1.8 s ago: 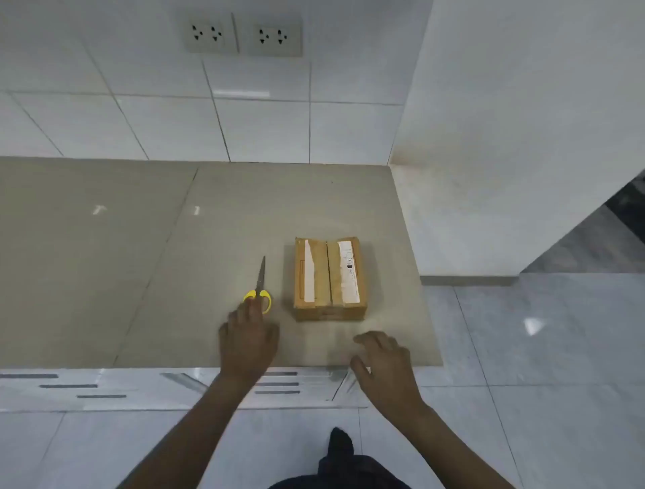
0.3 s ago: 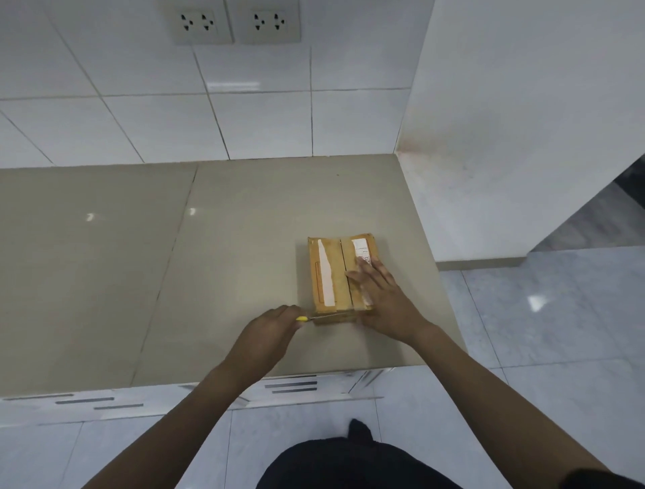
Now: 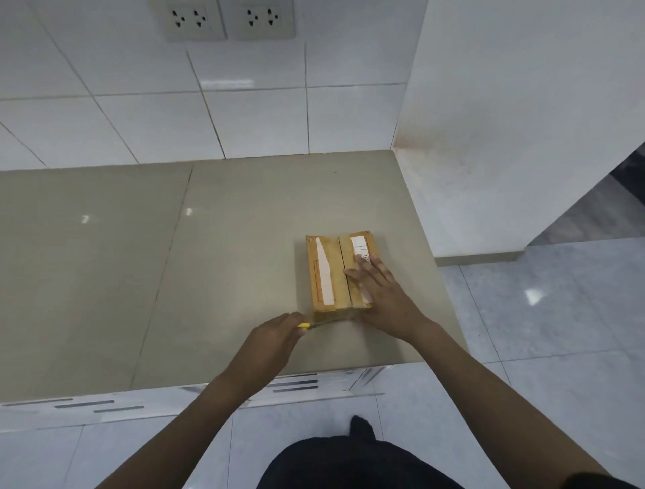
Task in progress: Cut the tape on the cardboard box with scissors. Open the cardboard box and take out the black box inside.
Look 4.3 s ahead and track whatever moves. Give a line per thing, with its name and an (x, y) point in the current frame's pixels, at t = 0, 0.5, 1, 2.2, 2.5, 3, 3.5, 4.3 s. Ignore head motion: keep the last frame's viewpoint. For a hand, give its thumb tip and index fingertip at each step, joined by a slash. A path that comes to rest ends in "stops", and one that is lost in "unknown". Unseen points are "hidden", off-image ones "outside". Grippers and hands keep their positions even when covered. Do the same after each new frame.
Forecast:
yellow-handled scissors: (310, 325) (291, 321) (295, 317) (261, 318) stops
brown cardboard box: (342, 274) (341, 275) (340, 274) (341, 279) (352, 296) (362, 300) stops
clear tape strip: hidden hidden hidden (339, 295) (349, 288) (397, 274) (459, 270) (477, 284)
left hand: (305, 328)/(307, 325) (287, 323)/(289, 324) (289, 312)/(295, 317) (313, 305)/(308, 285) (311, 284)/(311, 257) (362, 309)/(337, 284) stops
right hand: (353, 312)/(348, 268) (352, 312)/(348, 268) (351, 311)/(347, 268) (340, 317)/(341, 313) (344, 298)/(346, 301) (417, 267)/(417, 267) (484, 261)/(487, 263) (429, 304)/(425, 306)

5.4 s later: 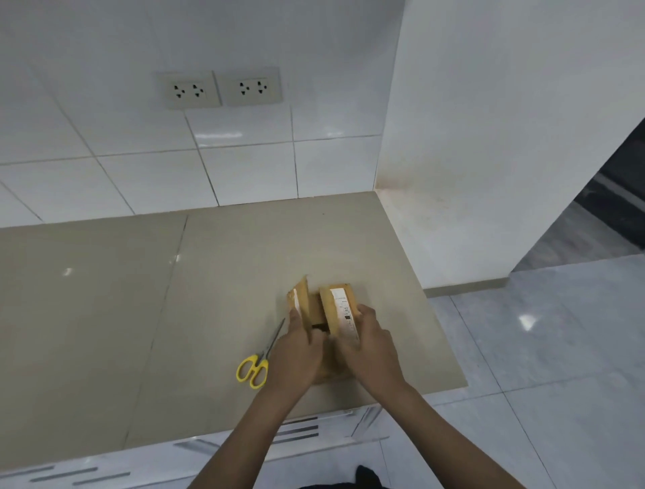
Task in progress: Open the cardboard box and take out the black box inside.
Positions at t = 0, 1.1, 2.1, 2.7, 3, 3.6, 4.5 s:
brown cardboard box: (326, 328) (329, 336) (326, 337) (329, 334) (330, 324) (334, 309) (330, 311)
small black box: hidden hidden hidden (327, 342) (327, 342) (335, 325) (286, 394)
left hand: (311, 326)/(294, 299) (301, 339)/(299, 320) (328, 387)/(296, 317) (324, 378)/(287, 317) (326, 374)/(288, 315) (329, 357)/(296, 301) (275, 442)/(296, 442)
right hand: (329, 330)/(352, 303) (381, 327)/(385, 312) (340, 366)/(349, 385) (328, 303)/(331, 279) (322, 350)/(330, 320) (332, 340)/(343, 314) (298, 393)/(306, 368)

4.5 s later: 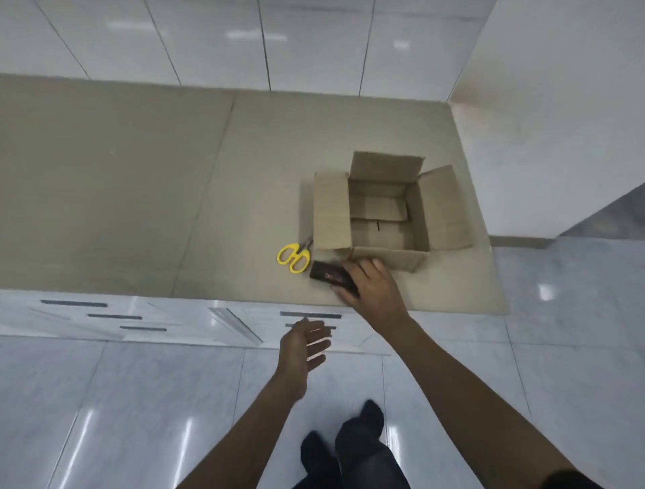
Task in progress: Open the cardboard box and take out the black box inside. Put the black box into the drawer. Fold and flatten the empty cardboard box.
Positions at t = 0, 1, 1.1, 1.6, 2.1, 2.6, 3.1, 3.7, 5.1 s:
yellow-handled scissors: (301, 250) (301, 250) (301, 250) (301, 250) (301, 250) (301, 250) (316, 232) (311, 228) (341, 249)
brown cardboard box: (386, 213) (386, 213) (386, 213) (386, 213) (386, 213) (384, 209) (400, 181) (376, 211) (375, 221)
small black box: (334, 275) (330, 277) (317, 309) (328, 342) hidden hidden hidden hidden hidden
white drawer: (310, 316) (306, 344) (306, 357) (306, 364) (307, 317) (317, 313) stops
left hand: (308, 321)/(327, 326) (282, 347)/(315, 353) (282, 360)/(314, 365) (280, 372)/(310, 377) (288, 310)/(318, 310) (312, 309)/(327, 328) (315, 237)/(312, 233) (292, 241)/(294, 245) (330, 255)/(322, 252)
right hand: (336, 284)/(347, 265) (342, 287)/(343, 265) (329, 320)/(329, 294) (338, 351)/(333, 337) (319, 348)/(311, 336) (354, 273)/(367, 232) (400, 211)/(397, 215) (408, 244)/(395, 238) (392, 241)/(389, 200)

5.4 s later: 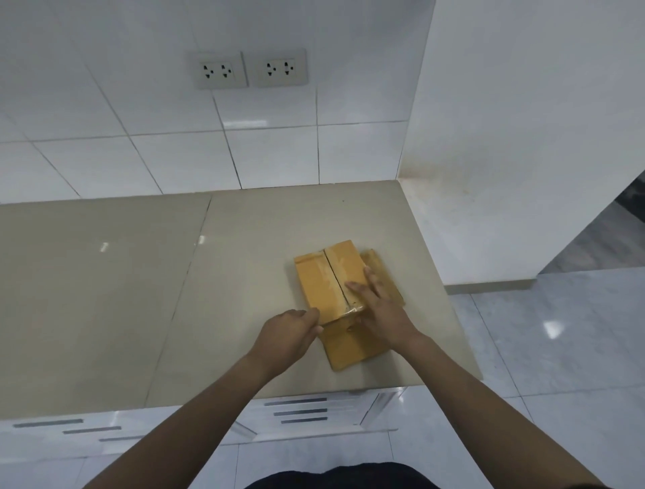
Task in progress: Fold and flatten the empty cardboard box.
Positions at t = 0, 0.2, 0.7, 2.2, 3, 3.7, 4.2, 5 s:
yellow-handled scissors: (324, 324) (329, 322) (275, 317) (257, 327) stops
brown cardboard box: (343, 299) (341, 300) (341, 302) (325, 304) (325, 306) (331, 309) (332, 309) (325, 312)
clear tape strip: (336, 279) (336, 279) (336, 279) (460, 222) hidden hidden hidden hidden
left hand: (321, 326)/(310, 326) (324, 322)/(310, 323) (268, 314)/(268, 319) (347, 299)/(318, 262) (346, 301)/(318, 265) (297, 264)/(272, 256) (333, 305)/(295, 270) (321, 308)/(276, 270)
right hand: (360, 318)/(348, 282) (356, 317)/(346, 282) (345, 317)/(347, 296) (470, 231)/(467, 230) (421, 382)/(410, 362) (320, 305)/(349, 273) (383, 301)/(385, 274) (354, 292)/(348, 298)

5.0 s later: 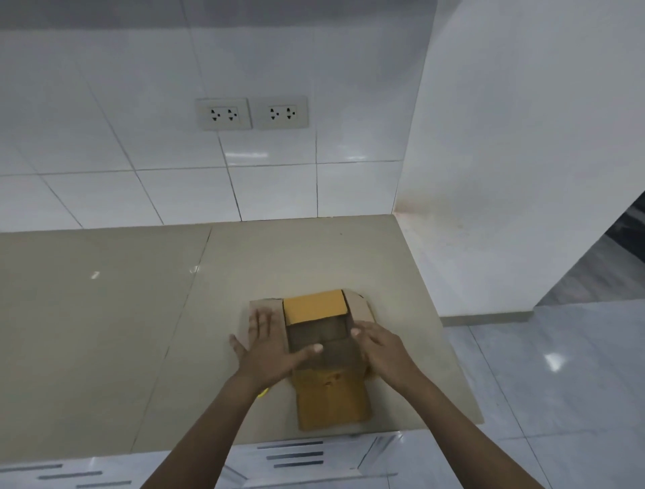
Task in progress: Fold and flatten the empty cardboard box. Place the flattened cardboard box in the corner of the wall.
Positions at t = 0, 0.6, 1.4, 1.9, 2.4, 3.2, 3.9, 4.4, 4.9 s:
brown cardboard box: (322, 349) (325, 340) (322, 303) (329, 314) (332, 344) (329, 340) (364, 346) (457, 352) (571, 343)
left hand: (319, 346)/(274, 305) (327, 381)/(280, 314) (268, 289)/(277, 259) (285, 364)/(318, 344) (321, 350)/(307, 320) (273, 332)/(250, 322) (302, 320)/(287, 316) (390, 323)/(371, 320) (501, 317)/(483, 318)
right hand: (352, 330)/(346, 336) (328, 308)/(324, 279) (369, 251)/(367, 245) (409, 338)/(382, 316) (363, 353)/(369, 317) (361, 314)/(382, 298) (407, 327)/(420, 305) (504, 331)/(512, 308) (622, 324)/(620, 303)

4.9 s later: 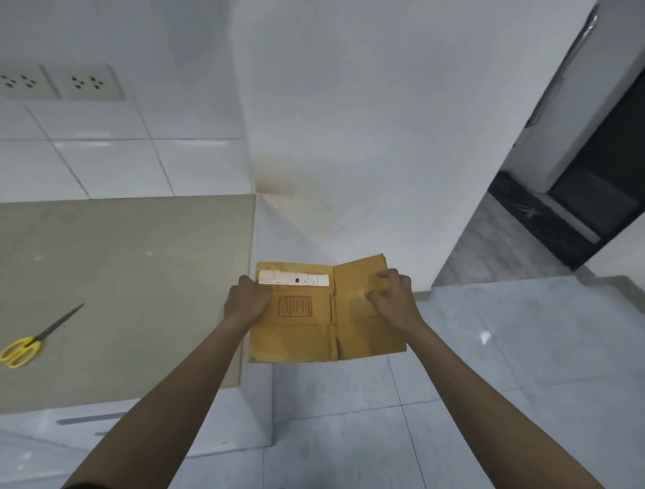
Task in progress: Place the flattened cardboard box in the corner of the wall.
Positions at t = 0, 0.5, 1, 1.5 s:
brown cardboard box: (326, 311) (359, 273) (354, 262) (348, 305)
left hand: (266, 287)/(259, 289) (315, 248)/(304, 258) (313, 250)/(307, 252) (321, 297)/(318, 298)
right hand: (368, 291)/(377, 272) (395, 256)/(401, 245) (382, 251)/(385, 246) (368, 297)/(369, 293)

